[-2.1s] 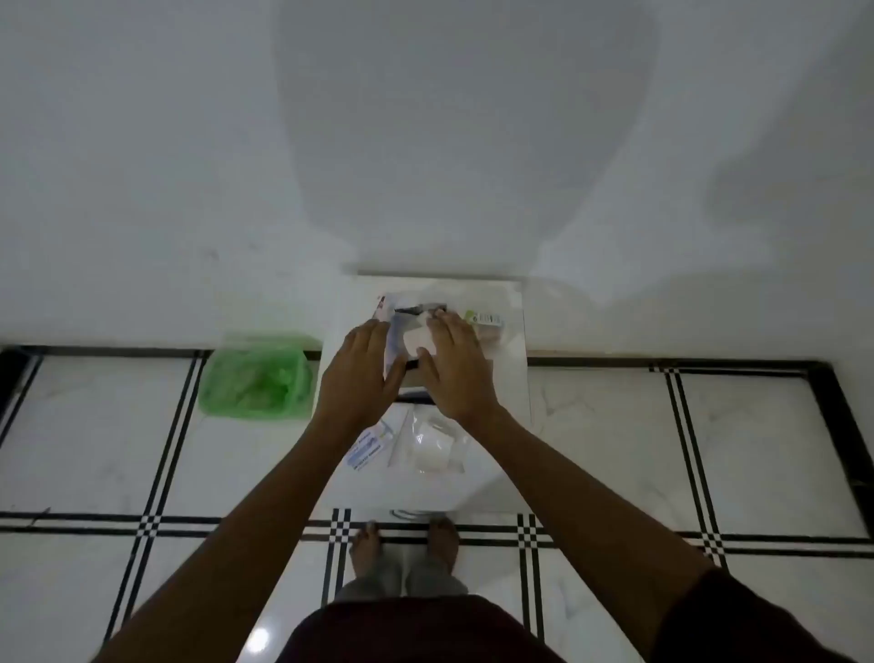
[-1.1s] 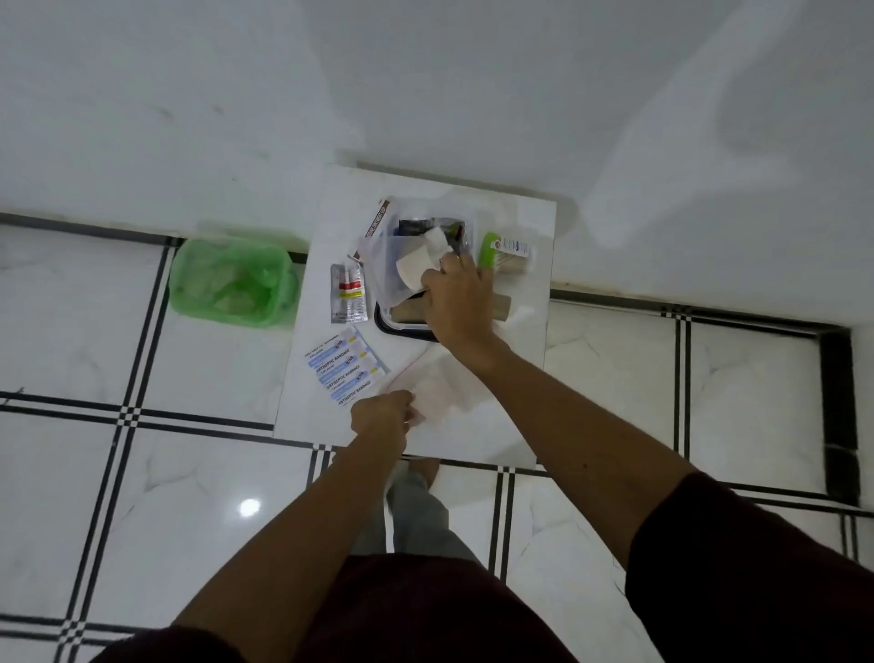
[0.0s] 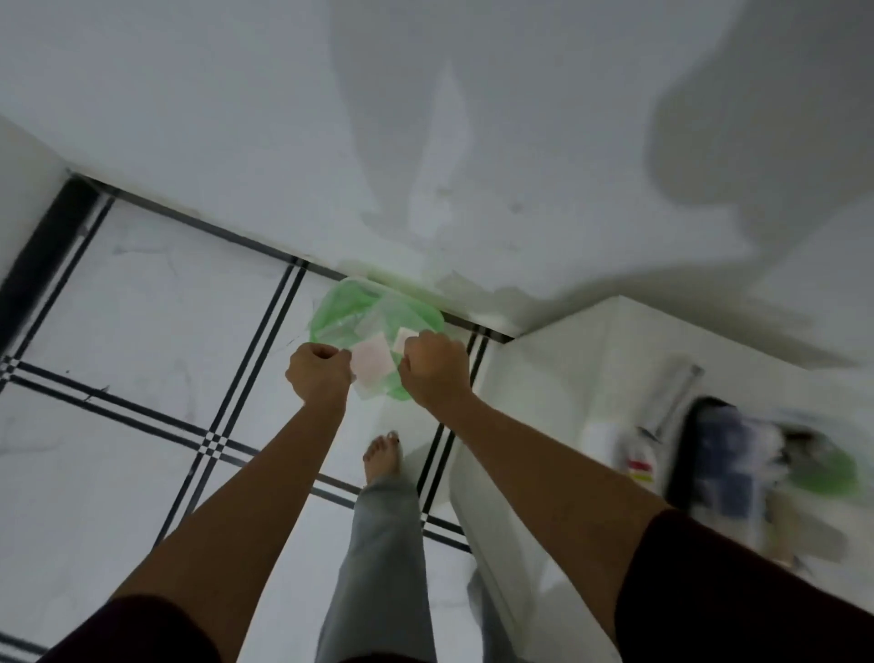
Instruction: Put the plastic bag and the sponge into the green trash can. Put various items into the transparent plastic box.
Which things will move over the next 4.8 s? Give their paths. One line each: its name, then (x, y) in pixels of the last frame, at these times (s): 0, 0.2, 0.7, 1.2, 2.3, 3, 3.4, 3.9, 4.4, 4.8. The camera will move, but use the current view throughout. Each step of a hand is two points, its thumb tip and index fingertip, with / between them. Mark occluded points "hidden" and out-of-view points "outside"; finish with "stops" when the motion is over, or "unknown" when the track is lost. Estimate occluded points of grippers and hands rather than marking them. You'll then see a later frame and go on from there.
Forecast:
clear plastic bag with pinkish pad: (370, 360) (350, 336) (351, 333) hidden hidden hidden hidden hidden hidden hidden
cream sponge in clear wrapper: (407, 342) (392, 336) (380, 357) stops
silver foil packet with red and yellow stripes: (639, 465) (639, 465) (639, 465) (639, 465) (639, 465) (631, 465) (610, 466) (776, 472) (746, 462) (726, 456)
cotton swab jar with green lid: (833, 468) (833, 468) (833, 468) (833, 468) (833, 468) (817, 457) (801, 450) outside (777, 442) (754, 436)
left hand: (348, 358)/(346, 362) (334, 336)/(333, 332) (340, 346)/(341, 347) (511, 413)/(505, 397) (824, 639)/(812, 609) (662, 489)/(644, 431) (629, 467)/(611, 451) (818, 478)/(815, 462) (773, 442)/(755, 447) (780, 429)/(748, 420)
right hand: (418, 369)/(418, 369) (393, 342)/(394, 347) (387, 362)/(392, 363) (526, 426)/(529, 418) outside (859, 499)/(849, 458) (826, 496)/(835, 442) outside (808, 464)/(813, 427) (782, 459)/(791, 427)

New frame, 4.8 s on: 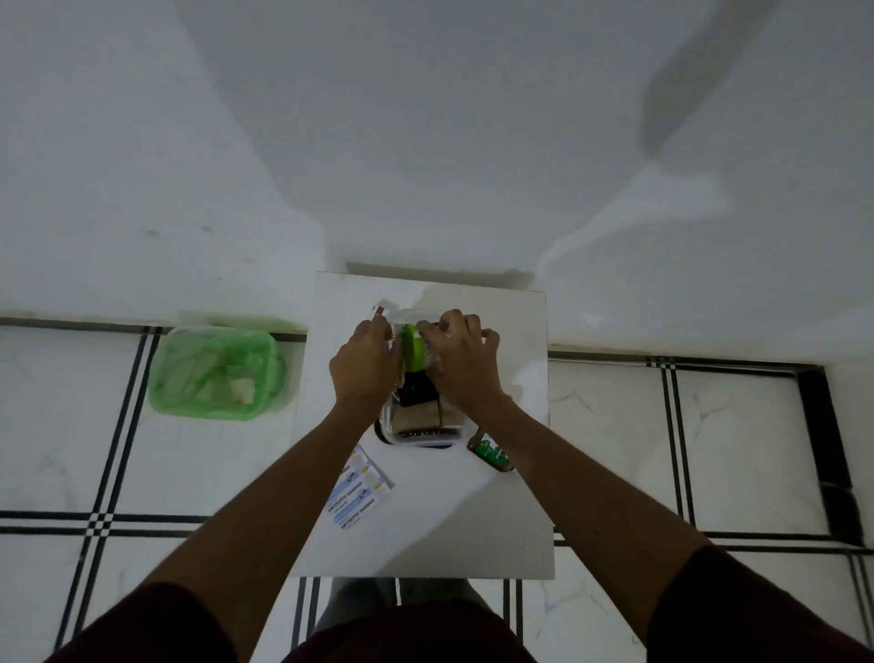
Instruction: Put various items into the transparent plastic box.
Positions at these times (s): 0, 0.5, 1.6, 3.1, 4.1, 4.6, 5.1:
strip of blue and white adhesive bandages: (355, 488) (355, 488) (356, 496) (397, 364) (404, 372) stops
brown bottle with green label: (492, 450) (492, 450) (494, 443) (419, 414) (426, 412) stops
slim white and red ointment box: (378, 313) (378, 313) (378, 313) (378, 313) (371, 336) (368, 337) (380, 380)
tan bandage roll: (496, 406) (496, 406) (496, 406) (496, 406) (489, 402) (490, 403) (502, 362)
left hand: (398, 334)/(384, 335) (387, 351)/(365, 340) (352, 503)/(336, 489) (406, 381)/(378, 383) (364, 360)/(341, 346) (360, 364)/(352, 366) (364, 394)/(359, 367)
right hand: (433, 357)/(429, 331) (455, 369)/(466, 328) (484, 461)/(497, 436) (439, 416)/(435, 411) (494, 412)/(486, 382) (486, 419)/(487, 407) (502, 372)/(505, 346)

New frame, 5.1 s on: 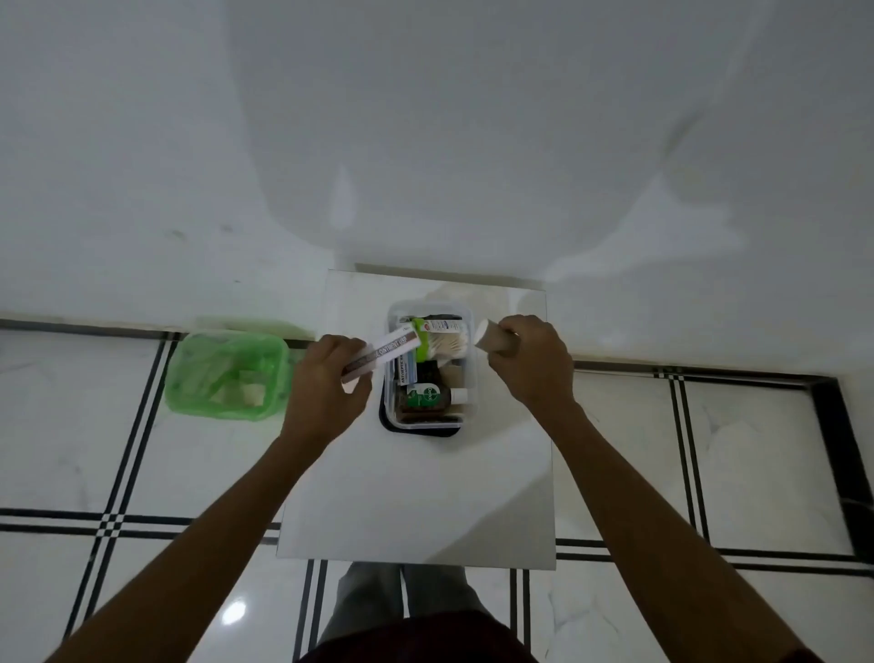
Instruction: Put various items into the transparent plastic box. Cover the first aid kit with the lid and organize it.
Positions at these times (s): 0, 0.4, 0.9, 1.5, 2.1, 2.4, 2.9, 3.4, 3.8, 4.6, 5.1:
slim white and red ointment box: (380, 353) (424, 407) (416, 409) (392, 399) (392, 399) (392, 399) hidden hidden hidden hidden hidden
tan bandage roll: (496, 339) (433, 356) (425, 374) (401, 362) (401, 362) (401, 362) hidden hidden hidden hidden hidden
transparent plastic box: (429, 366) (429, 366) (429, 366) (392, 360) (388, 362) (412, 365) (413, 370) (409, 369) (409, 374) (415, 377) (413, 367)
black lid with first aid label: (419, 429) (419, 429) (419, 429) (419, 429) (455, 372) (453, 344) (412, 363) (406, 364) (407, 368) (414, 368) (411, 358)
left hand: (366, 374)/(362, 348) (403, 409)/(416, 379) (395, 393)/(390, 377) (349, 382)/(354, 398) (342, 383)/(352, 384) (371, 378)/(377, 394) (359, 372)/(368, 358) (368, 387)/(363, 377) (366, 398)/(361, 384) (365, 361)/(374, 381) (366, 319)/(376, 349)
right hand: (498, 355)/(501, 330) (439, 366)/(435, 339) (443, 367)/(438, 362) (468, 384)/(479, 400) (465, 381)/(478, 380) (440, 347)/(447, 328) (367, 362)/(378, 349) (452, 360)/(454, 362) (452, 366)/(458, 366) (451, 367)/(454, 373) (457, 329)/(452, 353)

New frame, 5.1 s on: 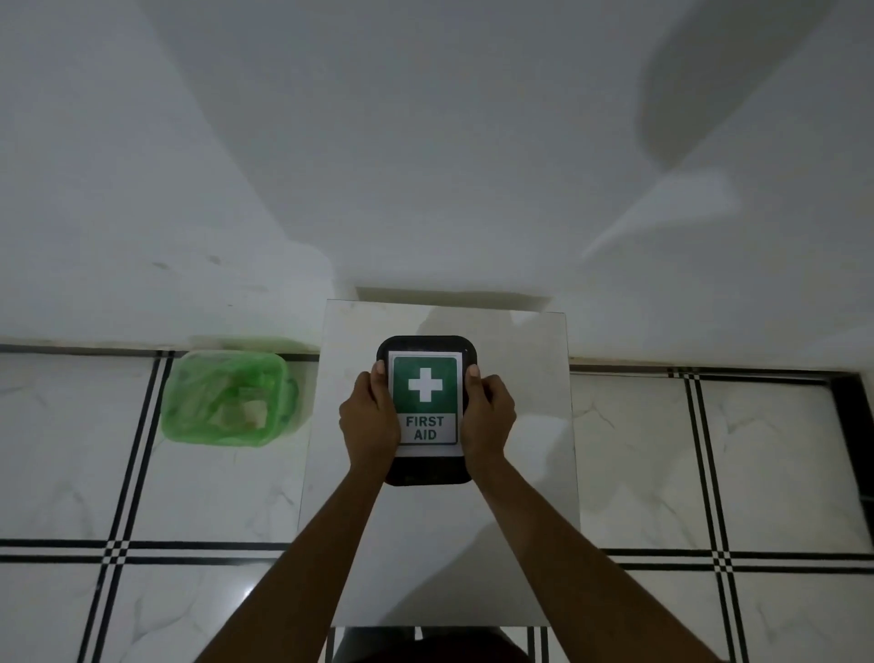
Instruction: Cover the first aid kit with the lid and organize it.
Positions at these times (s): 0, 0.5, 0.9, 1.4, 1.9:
left hand: (374, 367)/(386, 397) (429, 387)/(390, 333) (430, 385)/(395, 340) (412, 380)/(397, 336) (412, 405)/(396, 361)
right hand: (475, 372)/(470, 399) (426, 379)/(469, 340) (427, 380)/(461, 345) (441, 382)/(465, 343) (440, 405)/(461, 366)

